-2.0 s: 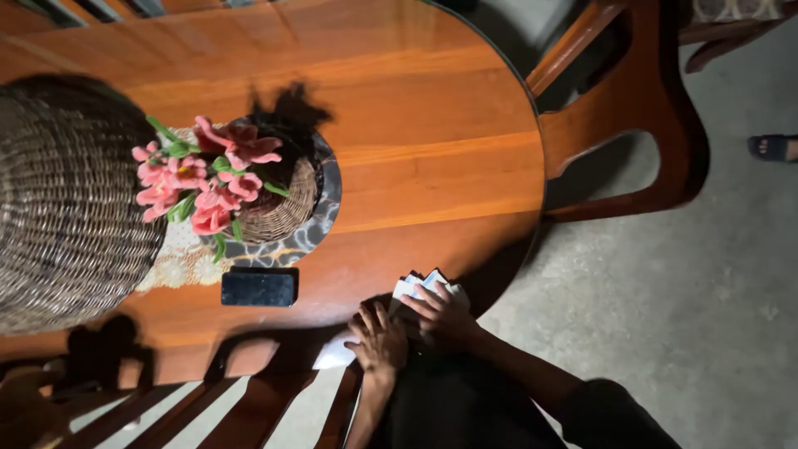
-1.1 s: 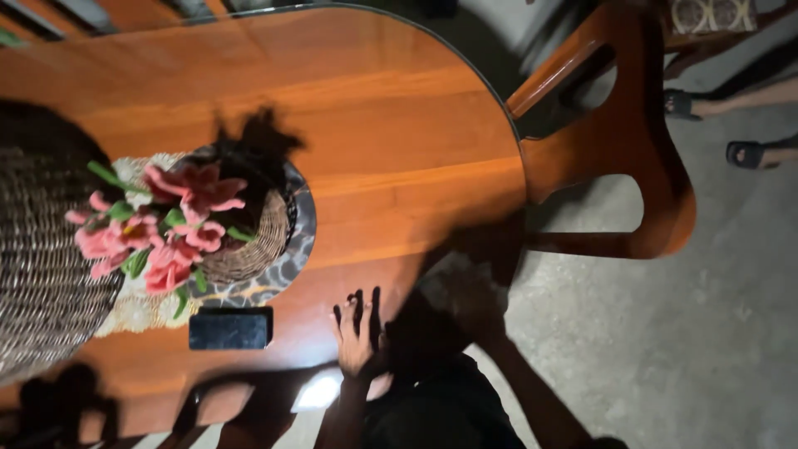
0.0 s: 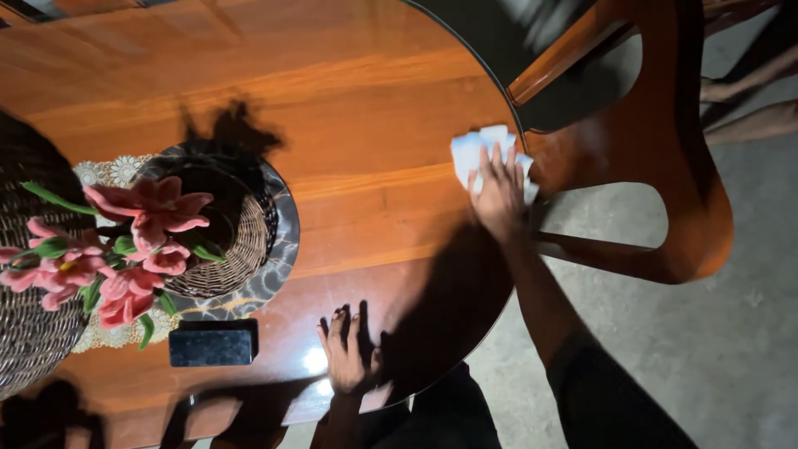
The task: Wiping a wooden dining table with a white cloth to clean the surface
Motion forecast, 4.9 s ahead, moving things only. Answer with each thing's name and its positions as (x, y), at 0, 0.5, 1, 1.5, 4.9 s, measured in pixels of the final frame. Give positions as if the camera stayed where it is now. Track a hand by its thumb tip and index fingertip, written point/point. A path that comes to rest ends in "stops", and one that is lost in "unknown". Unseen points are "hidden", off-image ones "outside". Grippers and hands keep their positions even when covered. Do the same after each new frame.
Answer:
white cloth with blue stripe: (491, 161) (504, 179) (503, 178) (499, 159) (381, 240)
left hand: (377, 347)/(356, 317) (379, 347)/(357, 316) (379, 348)/(357, 316) (381, 351)/(358, 317) (427, 235)/(380, 218)
right hand: (473, 173)/(482, 148) (476, 191)/(509, 170) (477, 195)/(507, 175) (471, 174)/(480, 147) (622, 306)/(605, 301)

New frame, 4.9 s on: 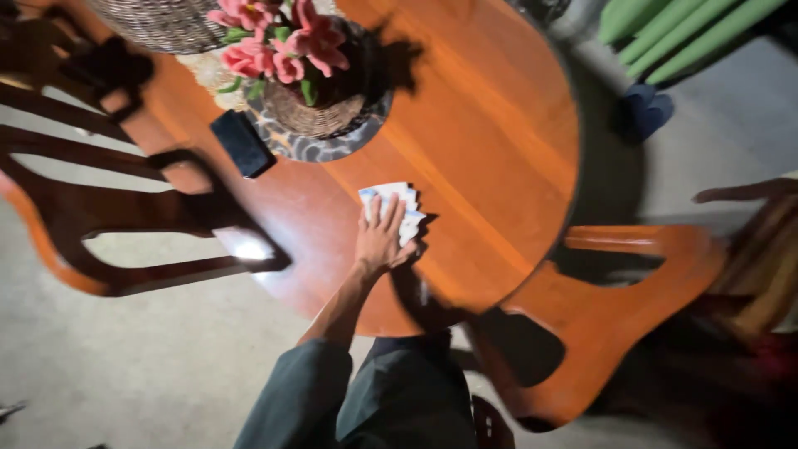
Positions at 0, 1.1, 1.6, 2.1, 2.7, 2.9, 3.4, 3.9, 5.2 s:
white cloth with blue stripe: (391, 210) (354, 199) (314, 210) (302, 212) (395, 282) (393, 288) (379, 273) (394, 251) (456, 217)
left hand: (418, 241)/(406, 198) (369, 231)/(360, 197) (339, 235)/(324, 212) (305, 235)/(300, 213) (390, 292)/(395, 280) (374, 253)/(393, 263) (372, 263)/(375, 257) (374, 262)/(364, 246) (421, 300)/(406, 275)
right hand: (470, 434)/(465, 420) (420, 291)/(423, 263) (423, 293)/(426, 264) (425, 294)/(427, 263) (431, 281)/(428, 265) (413, 295)/(426, 262) (394, 282)/(400, 274) (426, 269)/(448, 248) (450, 239)/(427, 221)

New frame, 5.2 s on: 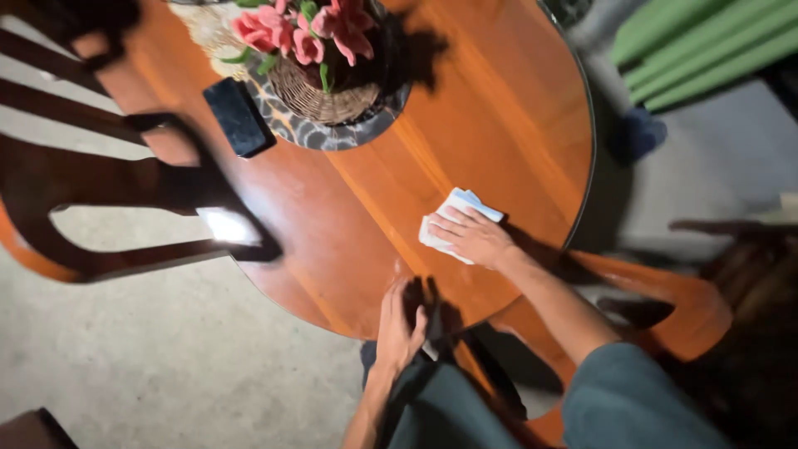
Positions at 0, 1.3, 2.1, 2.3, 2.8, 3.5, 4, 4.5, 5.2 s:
white cloth with blue stripe: (460, 224) (513, 216) (547, 209) (553, 202) (527, 213) (463, 127) (570, 100) (528, 102) (392, 163)
left hand: (420, 308)/(407, 280) (499, 341)/(471, 315) (629, 267)/(587, 255) (621, 262)/(582, 251) (627, 221)/(587, 232) (596, 237)/(573, 247) (603, 219)/(580, 225) (563, 167)/(544, 183) (562, 161)/(536, 179)
right hand: (450, 245)/(430, 225) (531, 223)/(507, 239) (568, 233)/(542, 240) (580, 230)/(554, 233) (561, 235)/(539, 244) (485, 154)/(459, 157) (598, 113)/(578, 126) (553, 120)/(527, 128) (417, 178)/(390, 187)

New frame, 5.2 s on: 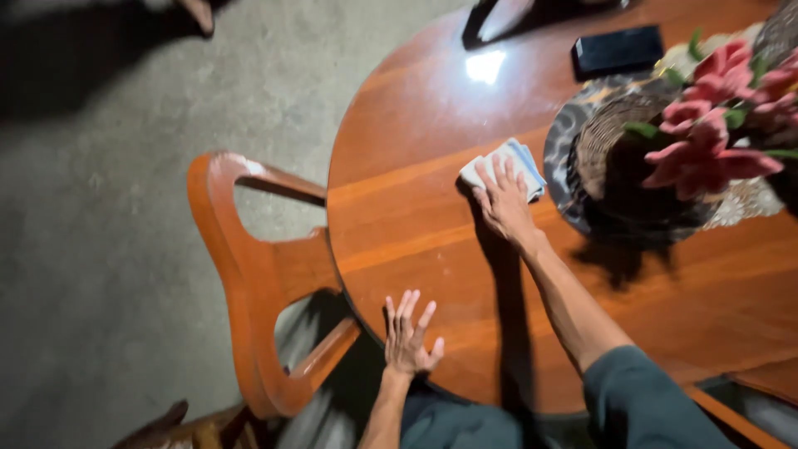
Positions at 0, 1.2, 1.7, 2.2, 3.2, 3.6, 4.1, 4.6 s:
white cloth with blue stripe: (503, 173) (500, 200) (504, 163) (539, 115) (535, 86) (488, 114) (480, 141) (487, 130)
right hand: (478, 194)/(479, 164) (477, 225)/(473, 197) (475, 185)/(484, 153) (511, 120)/(532, 93) (509, 98)/(518, 71) (469, 133)/(468, 106) (458, 154)/(463, 131) (464, 148)/(470, 123)

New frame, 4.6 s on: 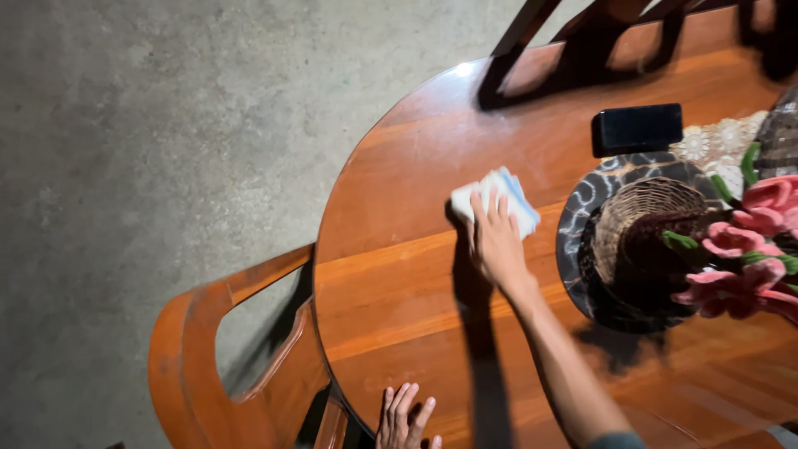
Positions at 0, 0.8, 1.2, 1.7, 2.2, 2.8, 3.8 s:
white cloth with blue stripe: (495, 206) (563, 131) (463, 170) (374, 284) (348, 237) (379, 356) outside
left hand: (438, 433)/(431, 398) (434, 437)/(429, 402) (438, 440)/(427, 402) (437, 438)/(424, 402) (442, 434)/(424, 398) outside/(439, 431) outside/(453, 423)
right hand: (469, 222)/(475, 193) (527, 137)/(545, 106) (434, 188)/(436, 156) (361, 321)/(342, 292) (328, 270)/(316, 240) (369, 392)/(349, 374) outside

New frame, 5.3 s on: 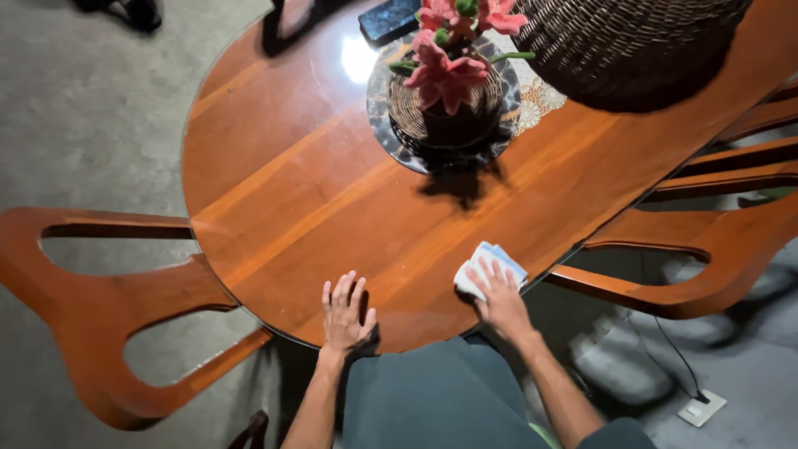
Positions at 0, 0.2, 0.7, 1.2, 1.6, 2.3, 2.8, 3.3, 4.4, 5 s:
white cloth with blue stripe: (490, 272) (509, 241) (509, 251) (530, 201) (516, 241) (510, 242) (528, 219) (535, 180) (532, 152) (523, 155)
right hand: (473, 302)/(464, 270) (489, 266)/(486, 236) (490, 271)/(491, 244) (503, 210)/(512, 187) (493, 252)/(501, 227) (486, 244)/(498, 221) (500, 219)/(519, 201) (510, 179)/(524, 159) (508, 153)/(521, 135) (496, 174)/(500, 144)

